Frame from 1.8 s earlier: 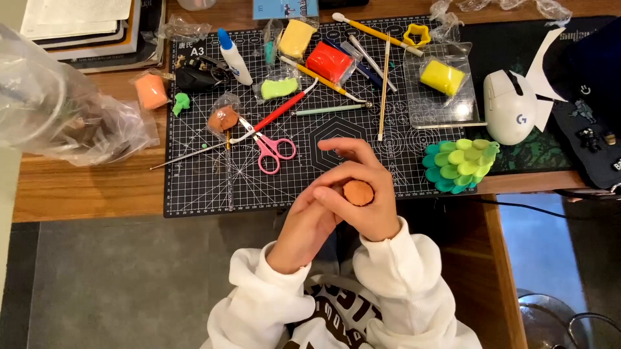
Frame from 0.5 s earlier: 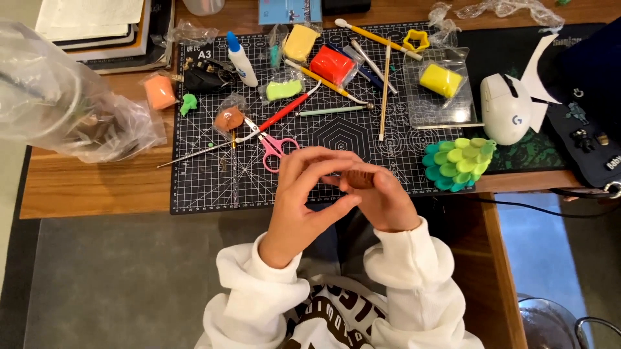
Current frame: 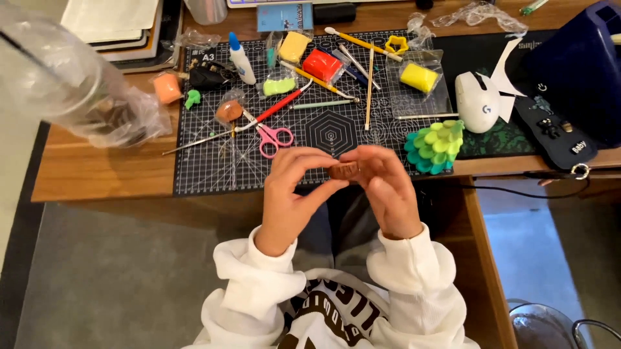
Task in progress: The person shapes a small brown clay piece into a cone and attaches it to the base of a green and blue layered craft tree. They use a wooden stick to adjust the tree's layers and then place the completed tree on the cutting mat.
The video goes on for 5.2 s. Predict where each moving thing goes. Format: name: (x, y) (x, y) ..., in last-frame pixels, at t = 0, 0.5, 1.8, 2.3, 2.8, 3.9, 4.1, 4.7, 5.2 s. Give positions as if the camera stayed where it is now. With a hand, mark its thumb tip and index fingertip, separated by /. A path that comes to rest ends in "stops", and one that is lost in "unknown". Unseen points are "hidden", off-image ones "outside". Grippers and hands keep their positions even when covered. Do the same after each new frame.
small brown ridged clay piece: (345, 171) (349, 252) (323, 216) (316, 184) (325, 220) (317, 224) (311, 225) (322, 239) (329, 245)
wooden stick tool: (370, 85) (370, 85) (370, 85) (374, 76) (349, 170) (366, 134) (370, 166) stops
left hand: (346, 182)/(337, 163) (350, 272)/(343, 256) (319, 231)/(310, 204) (307, 194)/(307, 173) (319, 233)/(321, 201) (302, 232)/(306, 216) (295, 231)/(301, 215) (308, 240)/(314, 224) (326, 249)/(314, 224)
right hand: (374, 179)/(359, 149) (363, 246)/(358, 232) (362, 252)/(369, 230) (366, 105)/(378, 92) (338, 198)/(326, 179) (353, 136)/(375, 118) (352, 165)/(367, 141) (315, 248)/(318, 227) (330, 253)/(333, 244)

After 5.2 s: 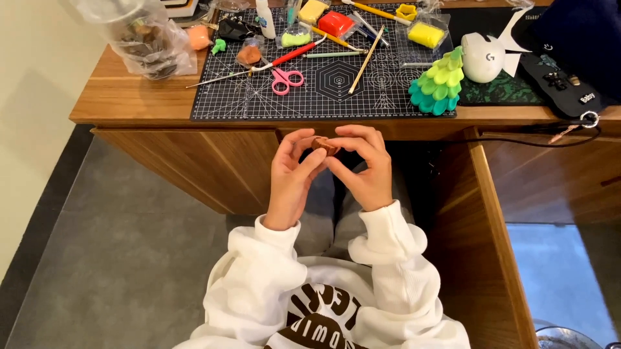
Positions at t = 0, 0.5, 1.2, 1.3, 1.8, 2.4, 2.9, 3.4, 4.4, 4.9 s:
small brown ridged clay piece: (325, 146) (334, 156) (335, 160) (335, 160) (342, 166) (340, 156) (336, 154) (331, 148) (321, 152) (328, 153)
left hand: (321, 149)/(313, 131) (323, 154)/(332, 143) (329, 162)/(333, 152) (330, 162)/(333, 153) (333, 167)/(337, 158) (342, 170)/(331, 137) (331, 156)/(329, 137) (321, 150)/(325, 134) (323, 149)/(327, 134) (328, 154)/(335, 134)
right hand: (325, 155)/(327, 139) (332, 166)/(335, 144) (341, 167)/(340, 155) (342, 165)/(339, 153) (353, 164)/(343, 159) (347, 160)/(349, 135) (341, 155)/(343, 139) (331, 157)/(338, 132) (335, 154)/(335, 143) (345, 152)/(342, 145)

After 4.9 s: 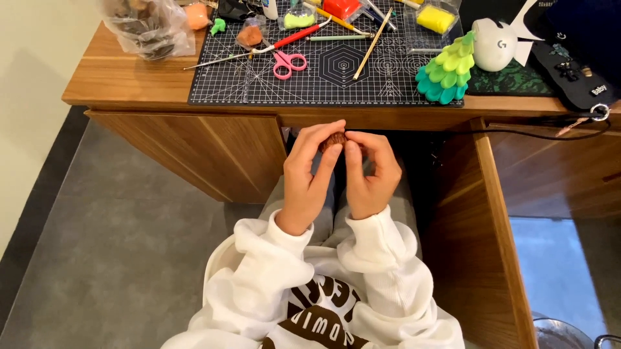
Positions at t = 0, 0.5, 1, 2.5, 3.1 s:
small brown ridged clay piece: (335, 141) (331, 143) (340, 147) (348, 142) (380, 149)
left hand: (335, 142)/(343, 121) (335, 144)/(335, 121) (343, 143)/(346, 129) (346, 163)/(347, 117) (379, 163)/(381, 132)
right hand: (353, 140)/(349, 133) (352, 142)/(348, 138) (361, 138)/(357, 137) (371, 145)/(359, 118) (409, 157)/(387, 116)

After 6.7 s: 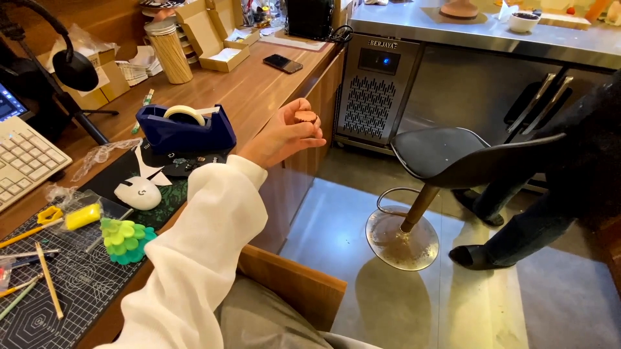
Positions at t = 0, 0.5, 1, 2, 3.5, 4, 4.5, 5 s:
small brown ridged clay piece: (306, 117) (382, 118) (564, 318) hidden (83, 294) (74, 299) (70, 298) (73, 294)
left hand: (315, 129)/(304, 114) (385, 119)/(387, 110) (556, 302)/(561, 327) (228, 274)/(211, 258) (94, 301)/(47, 296) (81, 302)/(20, 306) stops

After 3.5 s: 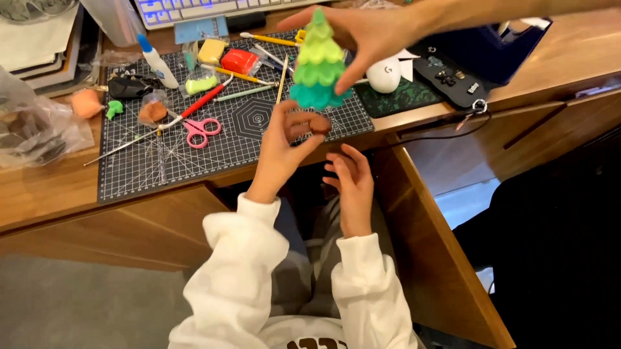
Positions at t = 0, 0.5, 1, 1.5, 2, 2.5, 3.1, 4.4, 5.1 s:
small brown ridged clay piece: (319, 125) (308, 123) (308, 120) (311, 118) (294, 124) (316, 174) (305, 190) (324, 189) (322, 193)
left hand: (321, 138)/(301, 105) (313, 130)/(279, 98) (314, 129)/(280, 97) (316, 128)/(280, 97) (304, 132)/(269, 100) (335, 187)/(289, 142) (325, 193)/(290, 157) (320, 193)/(322, 174) (307, 198)/(312, 173)
right hand: (337, 161)/(342, 148) (350, 168)/(355, 158) (352, 169)/(357, 159) (353, 169)/(356, 159) (352, 171)/(355, 160) (314, 200)/(331, 161) (301, 210)/(321, 172) (329, 191)/(335, 183) (321, 193)/(332, 188)

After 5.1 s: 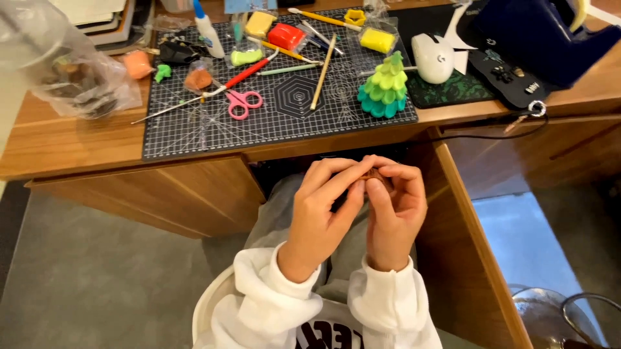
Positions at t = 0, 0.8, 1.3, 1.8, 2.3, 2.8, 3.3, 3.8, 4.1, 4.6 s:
small brown ridged clay piece: (376, 177) (354, 175) (365, 178) (356, 181) (358, 184) (351, 182) (265, 142) (203, 93) (193, 77) (271, 90)
left hand: (362, 180)/(372, 155) (362, 184)/(348, 153) (356, 184)/(363, 160) (356, 184)/(355, 165) (350, 187)/(358, 170) (342, 185)/(353, 165) (248, 142)/(259, 124) (187, 91)/(193, 77) (179, 77)/(179, 65) (262, 93)/(263, 81)
right hand: (372, 178)/(383, 174) (369, 174)/(374, 163) (374, 178)/(378, 164) (368, 185)/(371, 169) (369, 186)/(376, 175) (356, 185)/(362, 173) (281, 144)/(278, 135) (217, 101)/(217, 91) (206, 86)/(206, 76) (281, 89)/(275, 86)

